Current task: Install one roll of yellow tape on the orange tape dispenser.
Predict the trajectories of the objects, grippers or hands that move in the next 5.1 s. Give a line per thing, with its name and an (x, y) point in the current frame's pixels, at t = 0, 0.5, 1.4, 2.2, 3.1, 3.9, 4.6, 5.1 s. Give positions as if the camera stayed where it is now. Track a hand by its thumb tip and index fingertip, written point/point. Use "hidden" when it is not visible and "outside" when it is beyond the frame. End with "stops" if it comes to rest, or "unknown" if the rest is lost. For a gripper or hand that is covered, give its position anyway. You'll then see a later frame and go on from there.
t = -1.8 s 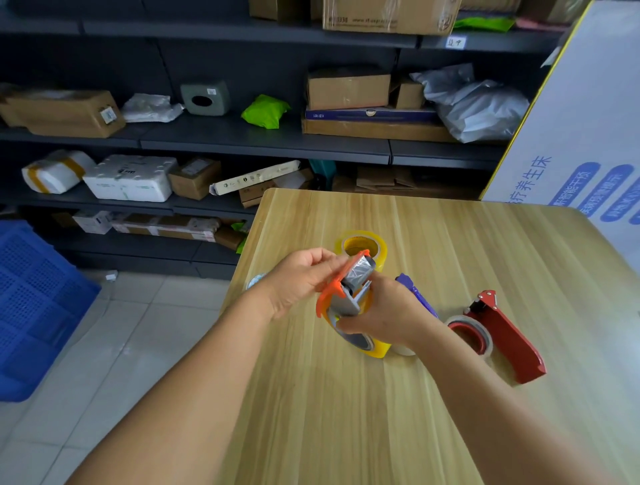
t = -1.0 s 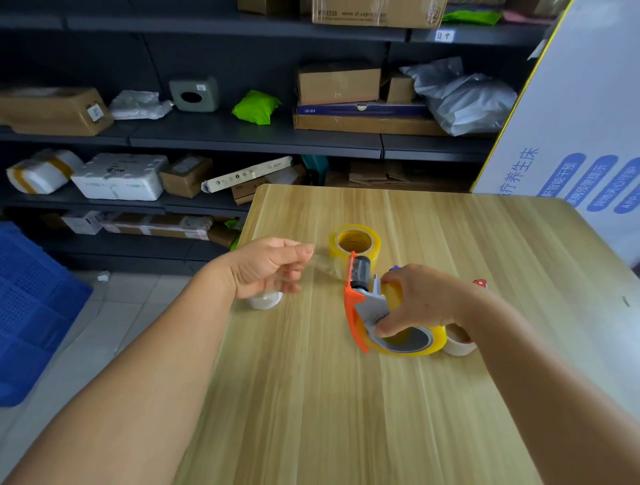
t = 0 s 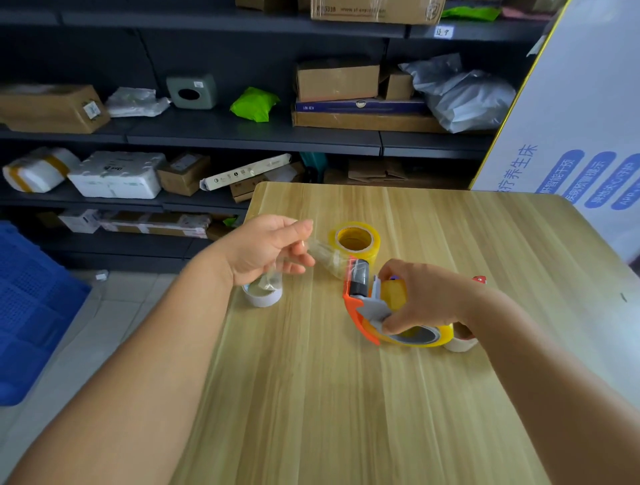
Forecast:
orange and grey tape dispenser with yellow tape: (388, 310) (400, 295) (378, 292) (343, 326) (292, 432) (246, 456) (245, 457) (243, 461)
left hand: (313, 223)/(302, 246) (301, 223)/(287, 248) (321, 254)/(318, 264) (291, 320)/(292, 328) outside outside outside outside
right hand: (383, 329)/(377, 281) (412, 317)/(406, 273) (392, 308)/(373, 273) (341, 313)/(343, 307) (278, 402)/(284, 405) (227, 453)/(240, 438) (226, 439)/(244, 437) (220, 441)/(247, 432)

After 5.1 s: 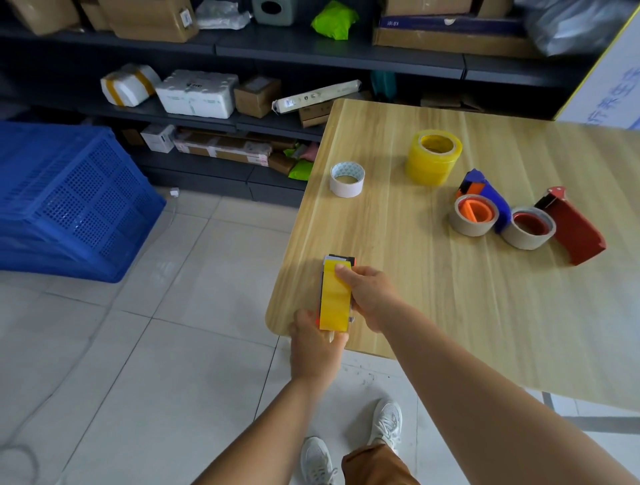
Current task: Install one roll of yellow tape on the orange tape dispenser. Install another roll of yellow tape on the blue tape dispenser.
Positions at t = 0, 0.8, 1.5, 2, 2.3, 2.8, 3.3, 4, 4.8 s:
blue and orange tape dispenser: (483, 200) (483, 200) (483, 200) (483, 200) (483, 200) (464, 195) (462, 192) (462, 206) (462, 206)
nearly empty beige tape roll: (474, 214) (474, 214) (474, 214) (474, 214) (478, 211) (461, 216) (466, 203) (403, 199) (405, 197)
left hand: (347, 331)/(324, 318) (360, 309)/(330, 293) (390, 245)/(377, 202) (464, 224)/(470, 189) (468, 224)/(472, 206) (473, 232)/(445, 189) (482, 219)/(452, 189) (411, 216)/(380, 182) (415, 164)/(402, 143)
right hand: (331, 263)/(342, 271) (331, 265)/(335, 276) (403, 224)/(423, 200) (484, 219)/(496, 197) (494, 216)/(490, 191) (472, 222)/(471, 183) (463, 228)/(464, 179) (421, 215)/(406, 182) (432, 160)/(431, 132)

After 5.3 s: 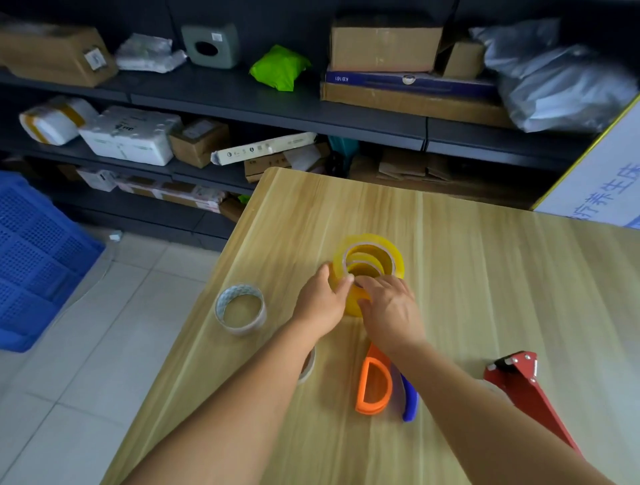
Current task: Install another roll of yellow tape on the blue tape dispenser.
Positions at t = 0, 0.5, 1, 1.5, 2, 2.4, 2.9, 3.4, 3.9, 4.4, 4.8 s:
blue and orange tape dispenser: (385, 380) (385, 380) (385, 380) (385, 380) (385, 380) (385, 380) (385, 380) (385, 380) (385, 380) (385, 380) (391, 365)
yellow tape roll: (368, 262) (391, 273) (403, 313) (398, 332) (406, 349) (407, 364) (405, 372) (397, 408) (377, 387) (363, 376) (376, 379)
left hand: (349, 273)/(328, 259) (381, 305)/(364, 273) (381, 309)/(373, 266) (422, 346)/(375, 265) (399, 331)/(395, 320) (395, 342)/(395, 328) (396, 338)/(392, 344) (397, 411)/(400, 316) (367, 356)/(356, 342) (348, 342)/(345, 339) (363, 345)/(362, 343)
right hand: (362, 304)/(356, 283) (380, 289)/(397, 276) (465, 299)/(445, 316) (420, 312)/(423, 310) (412, 351)/(400, 353) (411, 370)/(397, 363) (405, 371)/(399, 375) (411, 341)/(390, 364) (397, 381)/(394, 337) (377, 361)/(386, 324) (366, 419)/(389, 334)

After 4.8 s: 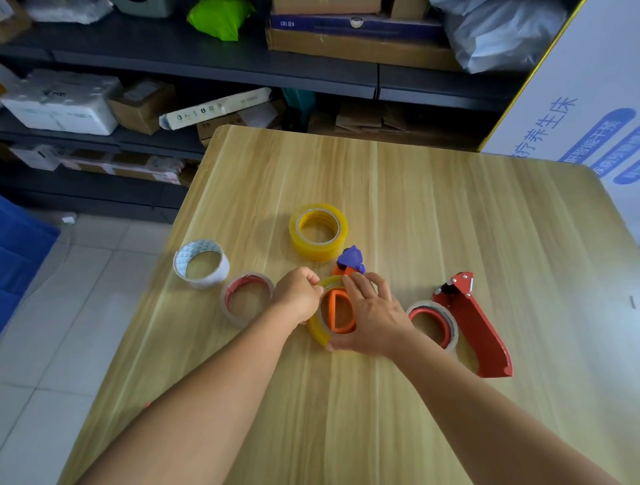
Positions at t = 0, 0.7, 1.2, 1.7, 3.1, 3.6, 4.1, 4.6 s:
blue and orange tape dispenser: (345, 295) (348, 287) (332, 299) (335, 321) (348, 290) (364, 271) (360, 284) (348, 282)
yellow tape roll: (335, 312) (356, 313) (352, 338) (364, 357) (378, 326) (402, 294) (396, 311) (386, 294)
left hand: (320, 282)/(319, 281) (321, 318)/(322, 311) (307, 284)/(309, 288) (310, 267)/(310, 274) (341, 206)/(331, 217) (381, 133)/(383, 160) (375, 158)/(390, 166) (379, 100)/(396, 139)
right hand: (324, 342)/(344, 269) (340, 338)/(350, 302) (331, 341)/(344, 312) (323, 344)/(351, 313) (348, 322)/(379, 296) (380, 305)/(404, 283) (374, 323)/(393, 283) (381, 316)/(390, 281)

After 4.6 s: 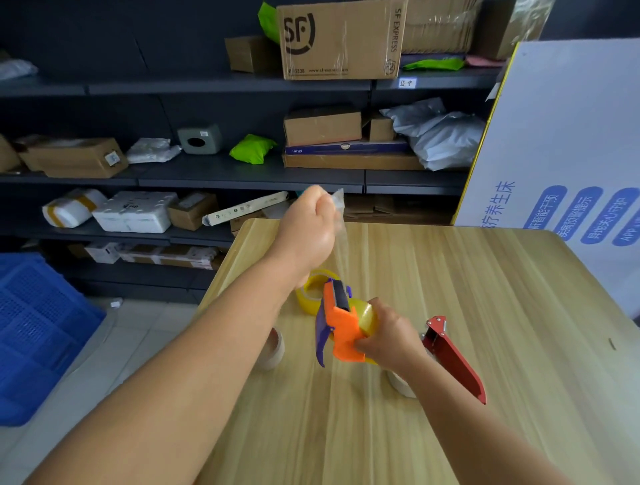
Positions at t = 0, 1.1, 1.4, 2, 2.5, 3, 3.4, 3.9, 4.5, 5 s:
blue and orange tape dispenser: (339, 324) (344, 323) (350, 321) (335, 311) (318, 313) (331, 315) (336, 325) (340, 335) (353, 331) (340, 329)
yellow tape roll: (362, 324) (367, 322) (373, 323) (358, 328) (341, 334) (350, 333) (352, 337) (359, 348) (372, 344) (357, 351)
left hand: (321, 194)/(333, 212) (263, 255)/(290, 273) (251, 307)/(263, 300) (341, 315)/(327, 304) (326, 331)/(330, 315) (324, 304)/(334, 305) (284, 262)/(287, 266) (307, 239)/(305, 238) (268, 277)/(271, 276) (289, 322)/(286, 306)
right hand: (358, 341)/(365, 315) (371, 335)/(376, 303) (374, 329)/(381, 301) (349, 324)/(360, 301) (316, 333)/(333, 303) (340, 332)/(343, 304) (337, 342)/(345, 307) (351, 352)/(355, 318) (361, 340)/(365, 313) (350, 344)/(352, 326)

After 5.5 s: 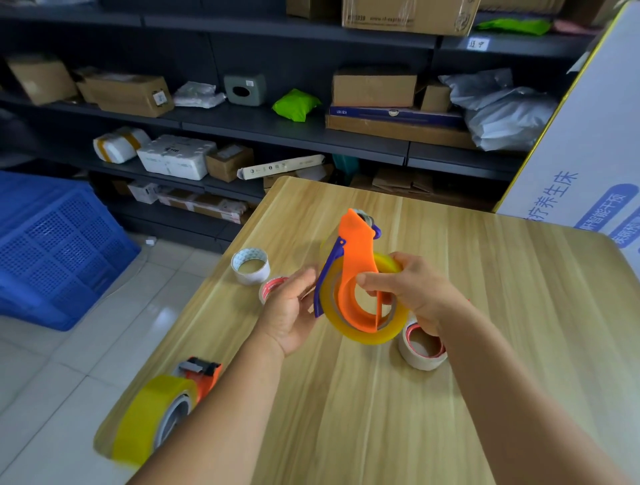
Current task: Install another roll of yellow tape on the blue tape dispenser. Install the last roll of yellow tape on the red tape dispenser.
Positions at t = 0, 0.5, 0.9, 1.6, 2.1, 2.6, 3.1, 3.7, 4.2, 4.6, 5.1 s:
blue and orange tape dispenser: (355, 272) (309, 291) (274, 334) (294, 349) (268, 385) (237, 434) (233, 429) (234, 427) (231, 431) (246, 425) (246, 425)
yellow tape roll: (366, 298) (326, 333) (285, 389) (314, 379) (280, 398) (243, 453) (226, 450) (226, 447) (221, 451) stops
left hand: (318, 265)/(331, 265) (286, 282)/(303, 282) (226, 337)/(243, 321) (242, 373)/(248, 379) (260, 445)/(265, 434) outside/(245, 479) (203, 482)/(223, 472) (205, 482)/(206, 472) (203, 479)/(207, 472) outside/(246, 482) (361, 441)/(344, 381)
right hand: (352, 281)/(366, 274) (331, 284)/(306, 294) (280, 368)/(275, 328) (315, 338)/(304, 320) (296, 350)/(283, 371) (262, 414)/(257, 432) (220, 445)/(228, 437) (220, 444)/(221, 437) (216, 440)/(226, 451) (255, 453)/(284, 403) (391, 417)/(416, 374)

